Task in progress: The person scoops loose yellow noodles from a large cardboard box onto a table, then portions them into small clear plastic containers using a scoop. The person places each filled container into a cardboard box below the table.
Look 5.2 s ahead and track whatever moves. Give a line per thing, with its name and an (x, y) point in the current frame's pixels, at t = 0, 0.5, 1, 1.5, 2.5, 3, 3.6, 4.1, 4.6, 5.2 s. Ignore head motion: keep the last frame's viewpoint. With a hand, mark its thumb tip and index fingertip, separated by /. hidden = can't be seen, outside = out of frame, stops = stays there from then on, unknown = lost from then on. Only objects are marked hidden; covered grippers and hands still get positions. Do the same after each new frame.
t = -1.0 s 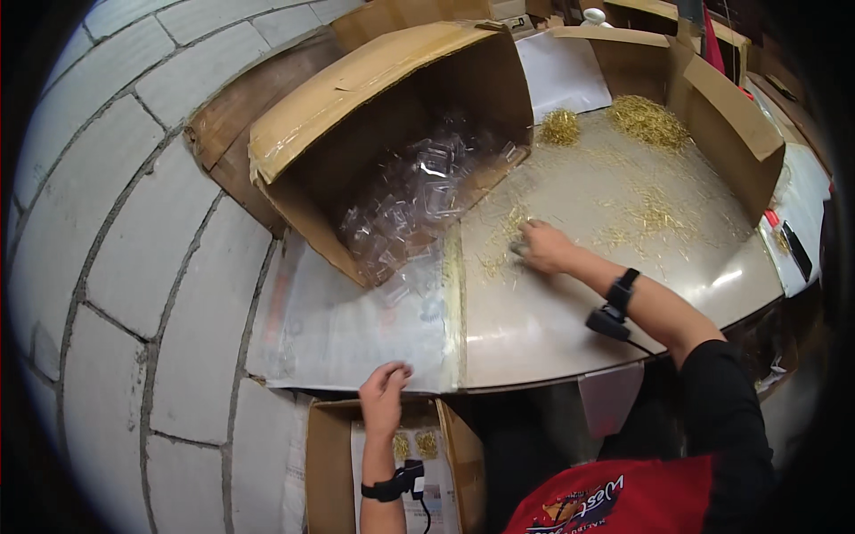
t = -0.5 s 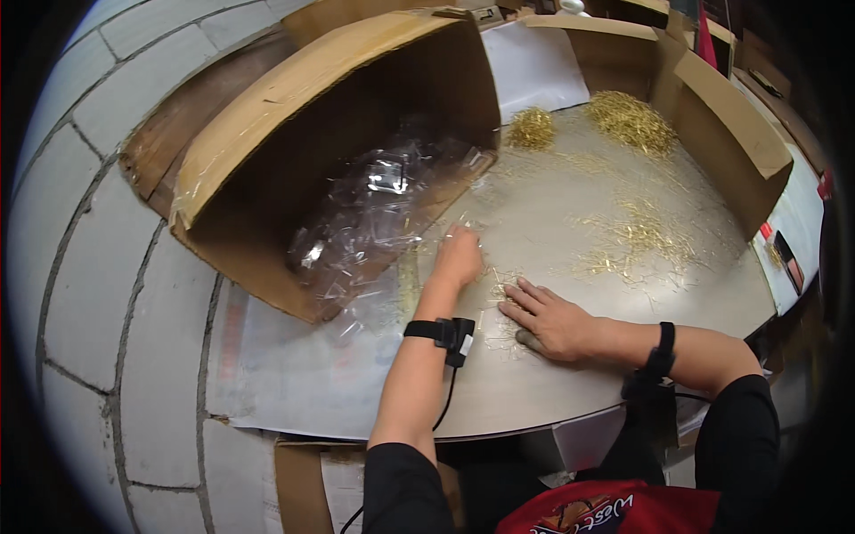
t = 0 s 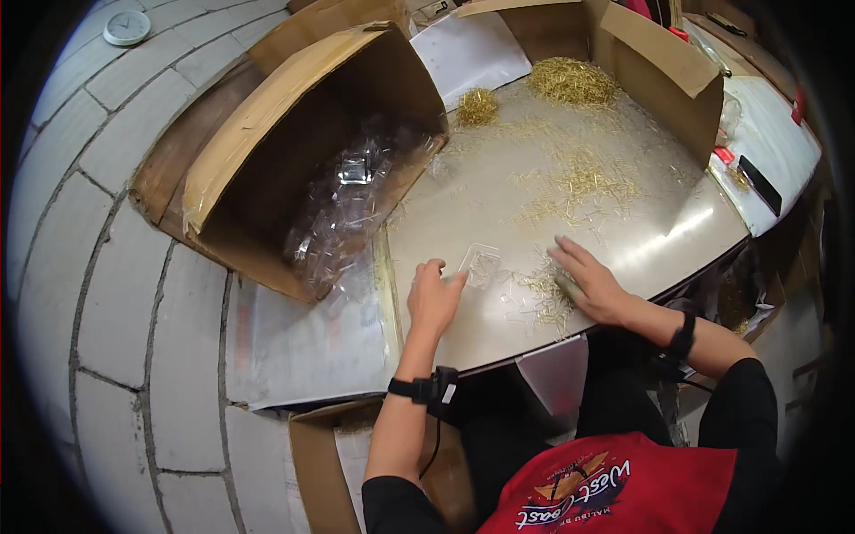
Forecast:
small clear plastic container: (480, 264) (463, 270) (478, 350) (562, 418) (561, 423) (562, 420) (559, 417) (571, 410) (565, 415) (571, 444)
portion of thin golden noodle-like pieces: (548, 294) (530, 304) (515, 297) (497, 312) (560, 421) (561, 420) (558, 418) (571, 410) (564, 414) (569, 443)
left hand: (459, 276)/(449, 275) (447, 277)/(441, 273) (460, 361)/(460, 347) (540, 400)/(555, 397) (539, 406)/(558, 405) (543, 406)/(556, 401) (534, 404)/(551, 400) (550, 394)/(566, 390) (543, 393)/(561, 392) (547, 420)/(567, 425)
right hand: (558, 282)/(553, 251) (506, 277)/(499, 254) (512, 273)/(498, 255) (498, 317)/(483, 293) (566, 408)/(556, 402) (536, 281)/(525, 259) (553, 305)/(542, 282) (589, 373)/(574, 362) (564, 401)/(546, 385) (572, 427)/(563, 418)

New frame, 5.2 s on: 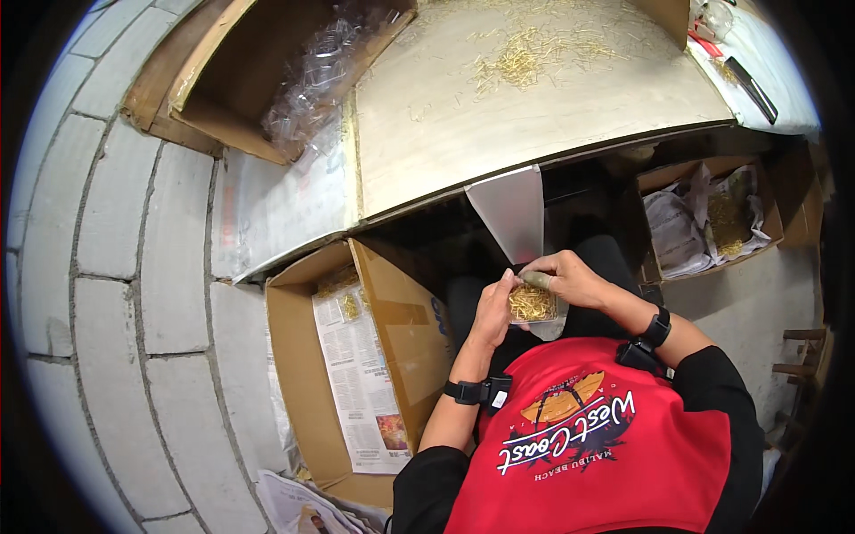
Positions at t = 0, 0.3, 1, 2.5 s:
small clear plastic container: (533, 303) (530, 298) (532, 292) (516, 292)
portion of thin golden noodle-like pieces: (532, 302) (528, 298) (532, 293) (513, 290)
left hand: (506, 270)/(531, 283) (502, 257)/(533, 267) (516, 264)/(531, 262) (495, 262)/(516, 257)
right hand: (532, 280)/(524, 271) (531, 279)/(520, 266) (537, 271)/(528, 249) (535, 295)/(514, 266)

